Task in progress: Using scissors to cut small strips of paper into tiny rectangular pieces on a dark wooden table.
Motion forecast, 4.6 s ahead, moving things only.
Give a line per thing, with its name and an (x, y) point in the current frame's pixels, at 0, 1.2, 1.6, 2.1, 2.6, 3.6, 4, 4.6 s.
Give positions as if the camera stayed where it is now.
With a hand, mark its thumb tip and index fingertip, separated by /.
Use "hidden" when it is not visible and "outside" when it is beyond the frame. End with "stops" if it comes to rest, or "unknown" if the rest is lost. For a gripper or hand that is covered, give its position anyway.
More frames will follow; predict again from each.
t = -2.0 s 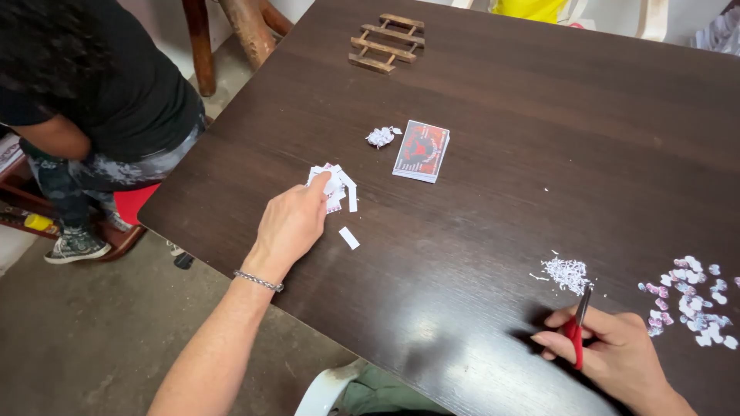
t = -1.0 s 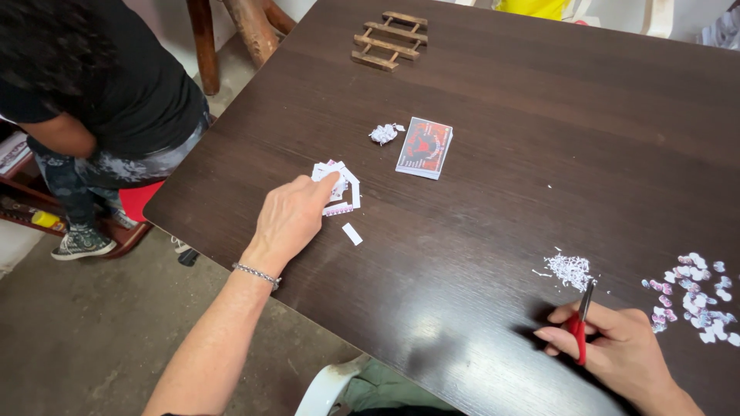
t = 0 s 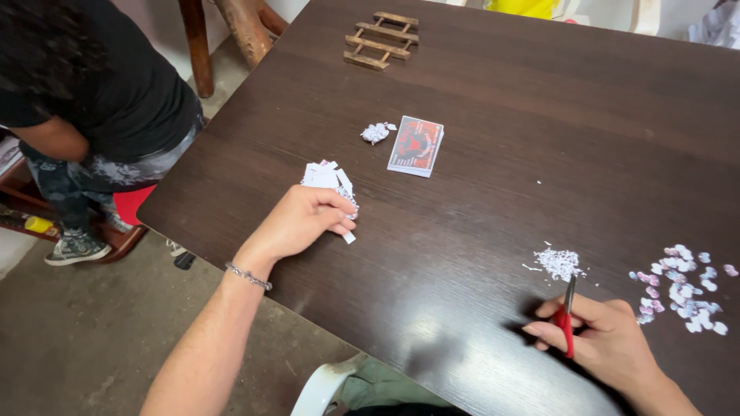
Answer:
red-handled scissors: (565, 315) (515, 271) stops
left hand: (344, 214)/(354, 217) (511, 230)/(508, 210) (514, 235)/(508, 214) (515, 232)/(507, 214) (517, 233)/(513, 217) (516, 226)/(520, 224) (515, 227)/(512, 217) (514, 231)/(511, 216)
right hand: (526, 331)/(538, 327) (482, 279)/(492, 288) (486, 279)/(497, 293) (483, 279)/(502, 299) (488, 282)/(495, 292) (489, 288)/(500, 298) (484, 286)/(496, 296) (487, 281)/(502, 298)

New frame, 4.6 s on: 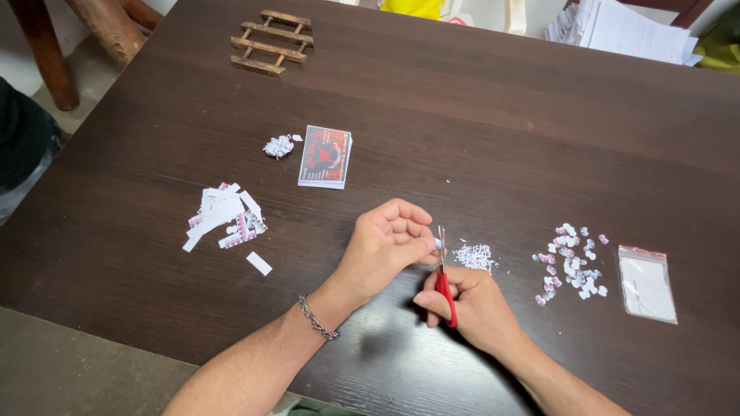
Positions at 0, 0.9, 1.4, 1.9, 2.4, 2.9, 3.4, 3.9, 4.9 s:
left hand: (433, 242)/(429, 227) (435, 240)/(419, 211) (432, 235)/(414, 209) (433, 236)/(416, 212) (431, 235)/(413, 210) (434, 243)/(419, 219) (437, 246)/(422, 224) (438, 248)/(426, 225) (429, 232)/(427, 219)

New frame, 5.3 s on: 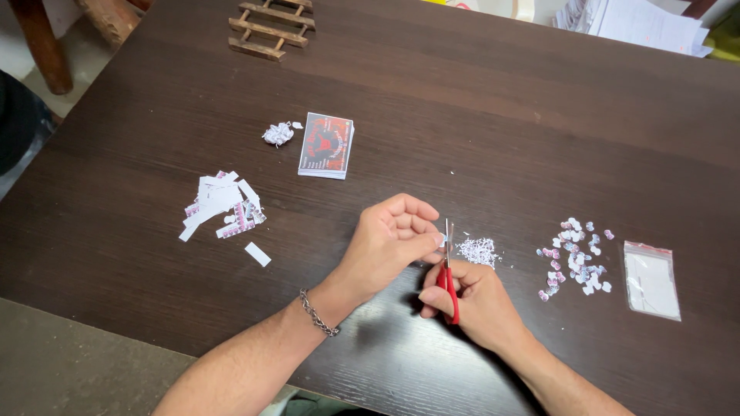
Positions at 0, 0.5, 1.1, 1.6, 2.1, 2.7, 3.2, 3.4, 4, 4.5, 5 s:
red-handled scissors: (447, 274) (449, 273) (447, 275) (447, 274) (448, 274) (447, 275) (449, 272) (468, 255) (449, 275) (452, 270) (454, 270)
left hand: (439, 240)/(435, 222) (442, 239)/(436, 222) (438, 229)/(426, 207) (439, 223)/(427, 206) (438, 236)/(439, 241) (435, 234)/(436, 239) (439, 235)/(440, 239) (442, 240)/(442, 248) (438, 227)/(439, 236) (444, 237)/(442, 246) (447, 243)/(444, 253)
right hand: (420, 292)/(436, 306) (419, 289)/(435, 306) (416, 291)/(439, 314) (417, 288)/(439, 309) (417, 288)/(441, 311) (414, 292)/(443, 315) (419, 287)/(430, 300) (439, 258)/(439, 280) (419, 291)/(429, 304) (424, 286)/(430, 300) (427, 285)/(431, 293)

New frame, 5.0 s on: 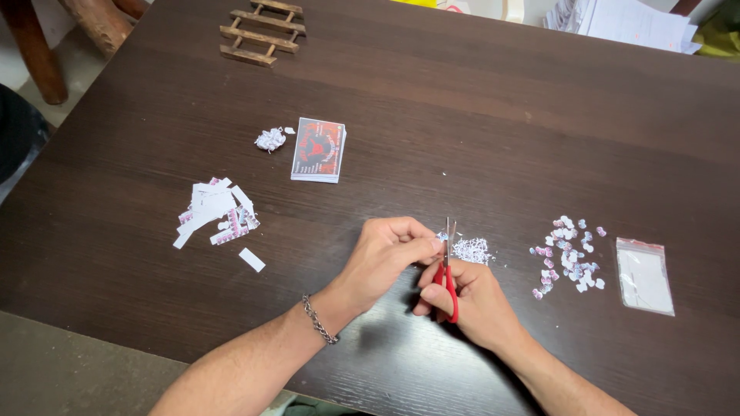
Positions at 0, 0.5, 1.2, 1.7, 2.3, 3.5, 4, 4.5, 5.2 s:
red-handled scissors: (447, 270) (447, 269) (457, 270) (447, 276) (542, 238) (493, 238) (493, 240) (473, 274) (448, 277)
small printed paper piece: (443, 237) (443, 237) (436, 232) (431, 231) (441, 254) (448, 244) (450, 243) (441, 235) (443, 249)
left hand: (439, 244)/(437, 254) (439, 244)/(439, 254) (432, 242)/(429, 244) (424, 230)/(431, 225) (430, 253)/(440, 231) (441, 247)/(444, 217) (445, 248)/(450, 239) (435, 236)/(436, 252) (439, 251)/(436, 259)
right hand: (421, 286)/(425, 294) (421, 286)/(427, 297) (431, 296)/(429, 286) (420, 300)/(423, 298) (534, 235)/(497, 233) (456, 248)/(473, 216) (455, 250)/(471, 219) (462, 295)/(433, 288) (416, 296)/(427, 304)

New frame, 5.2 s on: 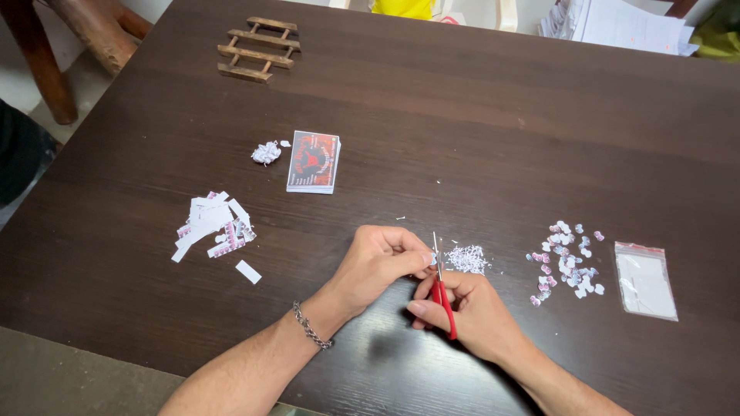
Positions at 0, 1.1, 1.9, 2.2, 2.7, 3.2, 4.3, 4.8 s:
red-handled scissors: (441, 285) (438, 285) (492, 255) (485, 256) (482, 255) (438, 294) (441, 288) (441, 287)
left hand: (430, 260)/(427, 268) (429, 258)/(423, 268) (428, 256)/(433, 254) (431, 261)/(435, 258) (429, 272)/(430, 270) (431, 254)/(432, 259) (434, 261)/(433, 271) (435, 259)/(433, 271)
right hand: (409, 305)/(420, 313) (406, 303)/(427, 318) (442, 266)/(455, 244) (438, 269)/(467, 221) (439, 269)/(462, 223) (404, 319)/(421, 312) (409, 306)/(423, 307) (408, 304)/(424, 311)

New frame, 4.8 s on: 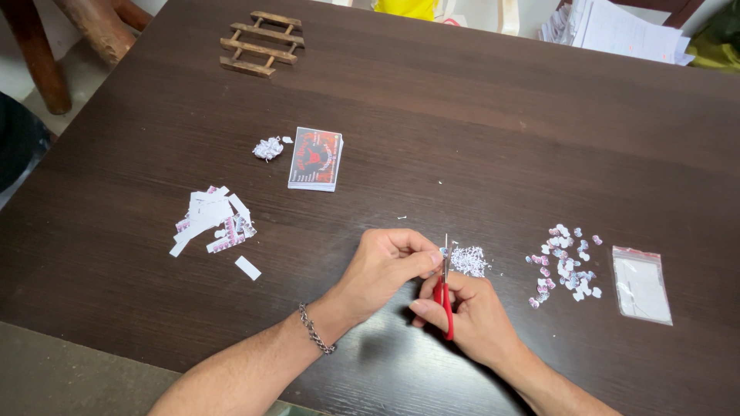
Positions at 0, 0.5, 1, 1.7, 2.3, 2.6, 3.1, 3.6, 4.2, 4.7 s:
red-handled scissors: (444, 287) (444, 289) (443, 288) (443, 286) (455, 341) (447, 361) (453, 368) (459, 366) (456, 367) (458, 360)
small printed paper piece: (444, 251) (441, 252) (438, 257) (439, 259) (410, 224) (413, 235) hidden hidden hidden hidden
left hand: (440, 258)/(437, 270) (438, 257)/(433, 267) (434, 258)/(431, 263) (435, 259)/(432, 264) (406, 226)/(410, 230) (412, 232)/(405, 243) (499, 282)/(490, 292) (497, 256)/(509, 245) (459, 269)/(468, 264) (446, 259)/(478, 260)
right hand: (411, 303)/(426, 310) (412, 305)/(437, 317) (410, 305)/(441, 317) (410, 302)/(433, 317) (458, 390)/(450, 381) outside/(451, 409) outside outside/(466, 413) outside/(470, 415) (463, 410)/(471, 408)

